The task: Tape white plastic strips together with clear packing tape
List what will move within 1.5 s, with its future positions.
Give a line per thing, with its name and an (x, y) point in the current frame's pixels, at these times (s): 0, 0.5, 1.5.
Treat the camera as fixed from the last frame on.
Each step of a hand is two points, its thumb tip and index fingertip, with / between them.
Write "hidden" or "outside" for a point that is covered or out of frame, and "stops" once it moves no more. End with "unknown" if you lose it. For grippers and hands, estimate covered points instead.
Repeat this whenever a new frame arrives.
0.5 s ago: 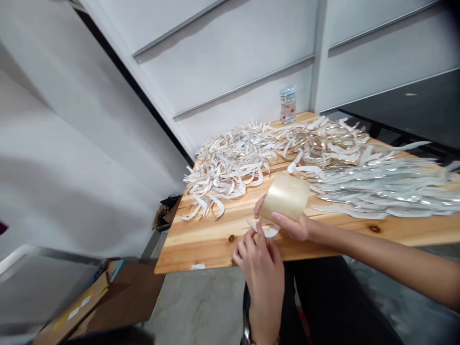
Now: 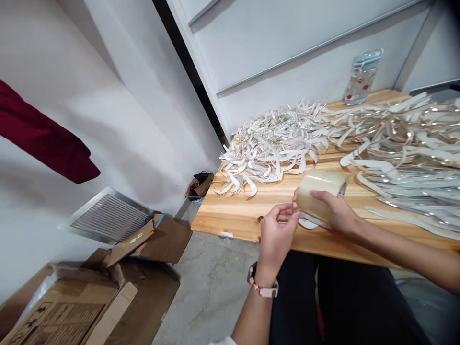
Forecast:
roll of clear packing tape: (326, 192) (315, 197) (371, 162)
left hand: (300, 213)/(294, 207) (302, 220)/(296, 216) (284, 217)/(285, 207)

